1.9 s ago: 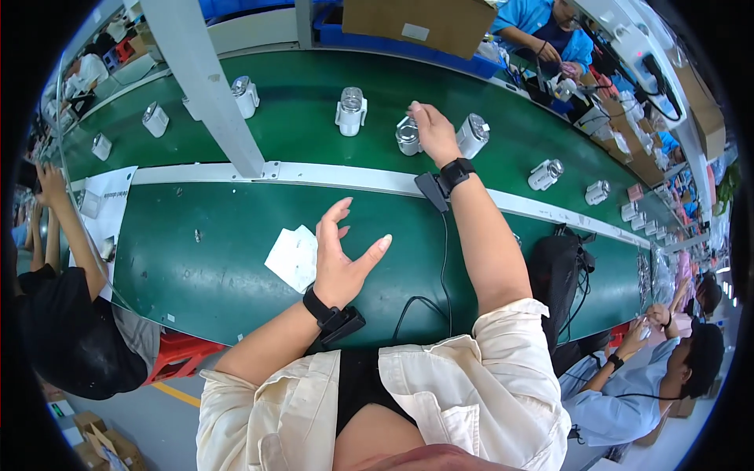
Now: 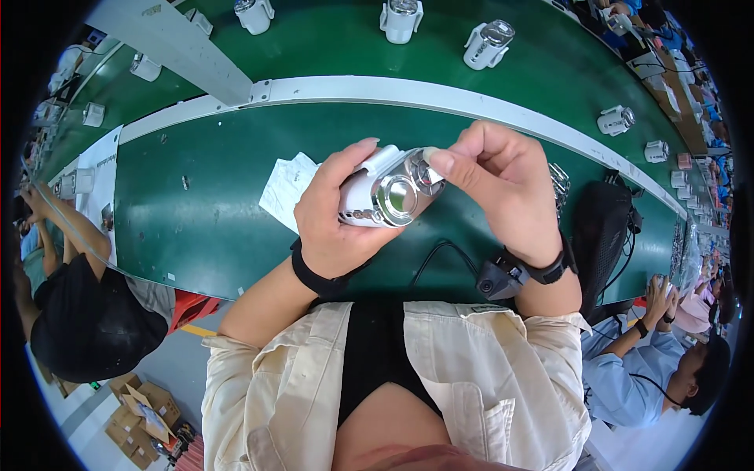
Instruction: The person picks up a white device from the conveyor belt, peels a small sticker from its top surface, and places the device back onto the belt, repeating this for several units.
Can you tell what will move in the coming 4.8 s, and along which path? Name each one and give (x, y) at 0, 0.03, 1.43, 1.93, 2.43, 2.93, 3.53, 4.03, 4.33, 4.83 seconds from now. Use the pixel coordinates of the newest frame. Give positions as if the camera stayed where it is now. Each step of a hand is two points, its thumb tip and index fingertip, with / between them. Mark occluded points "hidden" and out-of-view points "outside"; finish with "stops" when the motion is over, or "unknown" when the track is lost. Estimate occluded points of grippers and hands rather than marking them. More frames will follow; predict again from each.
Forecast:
white device with chrome top: (389, 188) (387, 188) (375, 186) (369, 178) (378, 191) (388, 207) (377, 210) (371, 204) (374, 215) (385, 211)
left hand: (408, 211)/(366, 139) (408, 210)/(366, 139) (396, 190)/(351, 142) (391, 186)/(346, 140) (400, 202)/(350, 145) (411, 202)/(378, 145) (413, 211)/(380, 161) (410, 204)/(366, 152) (417, 210)/(373, 166) (417, 208)/(382, 160)
right hand: (433, 163)/(444, 171) (431, 163)/(443, 172) (419, 180)/(418, 151) (414, 181)/(404, 149) (409, 156)/(359, 131) (413, 179)/(366, 141) (404, 188)/(365, 128) (399, 168)/(354, 132) (391, 202)/(350, 141) (393, 194)/(351, 160)

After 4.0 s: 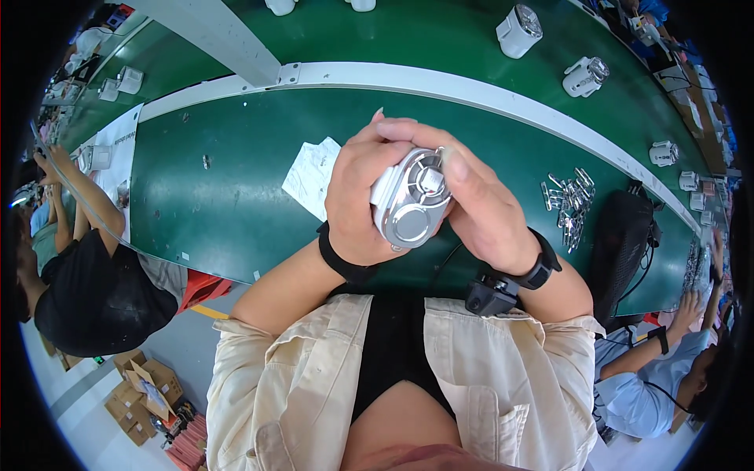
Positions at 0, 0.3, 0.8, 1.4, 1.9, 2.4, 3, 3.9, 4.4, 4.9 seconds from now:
white device with chrome top: (411, 198) (415, 210) (423, 205) (590, 66) stops
white device with chrome top: (518, 31) (518, 31) (518, 31) (518, 31) (568, 58) (412, 180) (414, 175) (404, 165) (409, 191) (420, 193)
left hand: (442, 201)/(404, 143) (448, 207)/(411, 158) (448, 205)/(419, 152) (433, 175)/(373, 107) (446, 192)/(389, 109) (452, 215)/(387, 95) (441, 196)/(377, 97) (438, 195)/(368, 94) (434, 189)/(374, 107) (434, 192)/(376, 113)
right hand: (439, 163)/(391, 122) (428, 197)/(388, 130) (430, 189)/(387, 150) (472, 2)/outside (547, 58)/(567, 39) (471, 204)/(478, 125) (466, 157)/(469, 157) (455, 137)/(413, 130) (453, 172)/(408, 157) (457, 169)/(395, 139)

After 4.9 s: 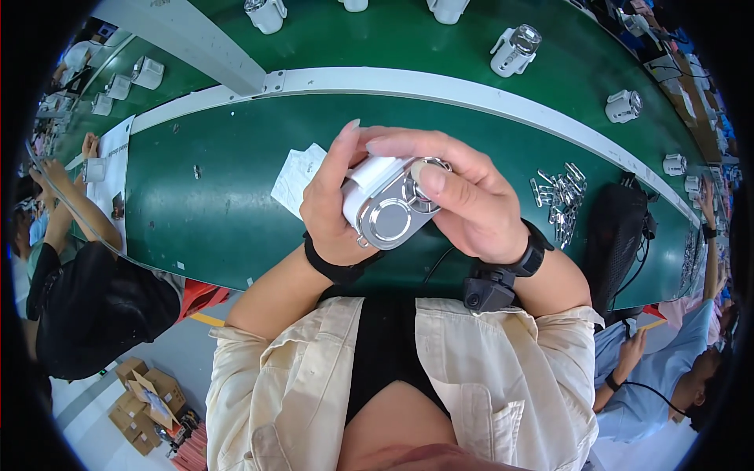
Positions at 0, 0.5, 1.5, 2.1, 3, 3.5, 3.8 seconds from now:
white device with chrome top: (392, 200) (389, 211) (382, 167) (472, 45) (484, 80) (492, 92) (511, 39)
white device with chrome top: (448, 8) (448, 8) (448, 8) (448, 8) (375, 177) (383, 169) (378, 162)
left hand: (418, 194)/(353, 120) (422, 208)/(357, 138) (421, 181)/(347, 99) (425, 179)/(348, 99) (433, 202)/(362, 92) (429, 199)/(394, 123) (426, 194)/(388, 123)
right hand: (434, 172)/(372, 145) (416, 218)/(365, 163) (379, 203)/(377, 122) (468, 36)/(491, 10) (428, 184)/(404, 117) (493, 107)/(503, 66) (518, 30)/(519, 24)

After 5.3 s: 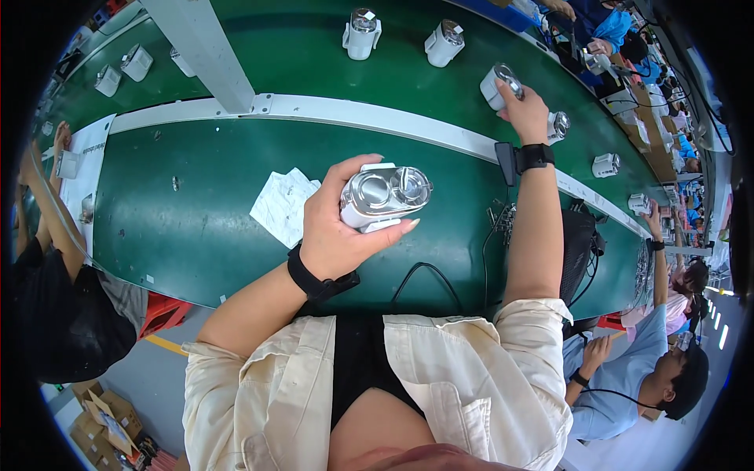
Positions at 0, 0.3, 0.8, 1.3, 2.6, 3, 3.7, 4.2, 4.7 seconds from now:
white device with chrome top: (501, 86) (568, 131) stops
white device with chrome top: hidden (384, 199) (391, 211) (390, 210) (378, 214) (374, 205) (369, 203) (364, 196) (354, 135)
right hand: (495, 85)/(512, 89) (495, 89)/(511, 77) (432, 217)/(432, 187) (438, 211)/(440, 198) (417, 199)/(360, 161) (403, 176)/(351, 160) (400, 172)/(350, 147) (398, 171)/(354, 145) (373, 109)/(353, 98)

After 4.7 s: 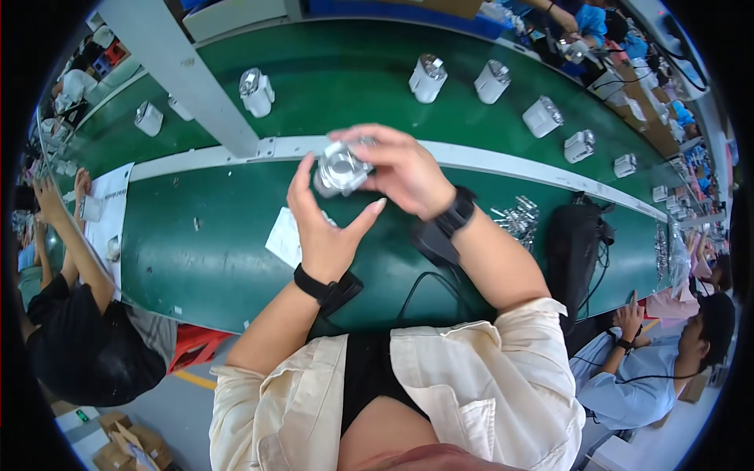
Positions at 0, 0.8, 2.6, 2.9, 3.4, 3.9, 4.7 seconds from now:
white device with chrome top: (343, 167) (476, 118) stops
white device with chrome top: (492, 81) (505, 83) (375, 221) (371, 216) (372, 220) stops
left hand: (374, 206)/(320, 162) (381, 211)/(327, 165) (384, 214)/(359, 171) (386, 215)/(349, 168) (392, 221)/(351, 168) (393, 227)/(360, 177) (389, 231)/(362, 180)
right hand: (361, 142)/(343, 135) (504, 85)/(519, 78) (403, 207)/(403, 202) (399, 202)/(402, 194) (394, 197)/(388, 181) (393, 212)/(368, 195) (391, 202)/(367, 195)

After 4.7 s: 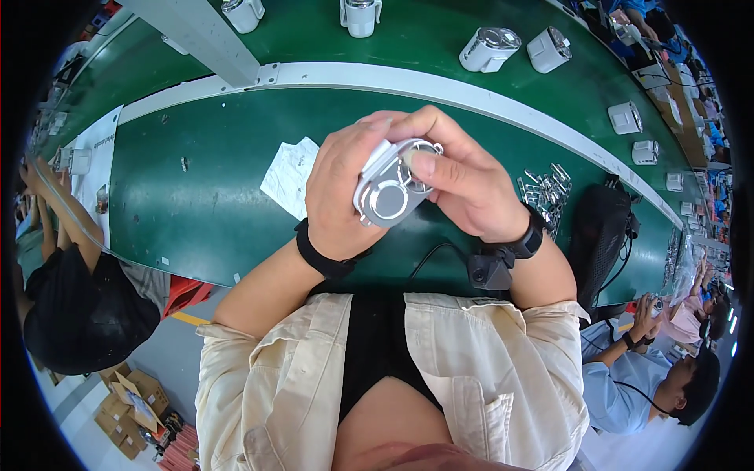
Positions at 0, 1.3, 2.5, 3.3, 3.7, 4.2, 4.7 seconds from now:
white device with chrome top: (396, 183) (579, 103) (620, 128) stops
white device with chrome top: (549, 49) (549, 49) (406, 170) (403, 173) (400, 170) (394, 182) (384, 190)
left hand: (410, 185)/(385, 120) (418, 182)/(378, 108) (419, 183)/(374, 106) (403, 168)/(354, 109) (398, 172)/(365, 118) (410, 190)/(366, 118) (406, 201)/(359, 117)
right hand: (423, 154)/(390, 141) (599, 87)/(590, 82) (433, 203)/(437, 149) (423, 161)/(423, 146) (424, 181)/(427, 147) (411, 162)/(374, 126) (412, 161)/(364, 142)

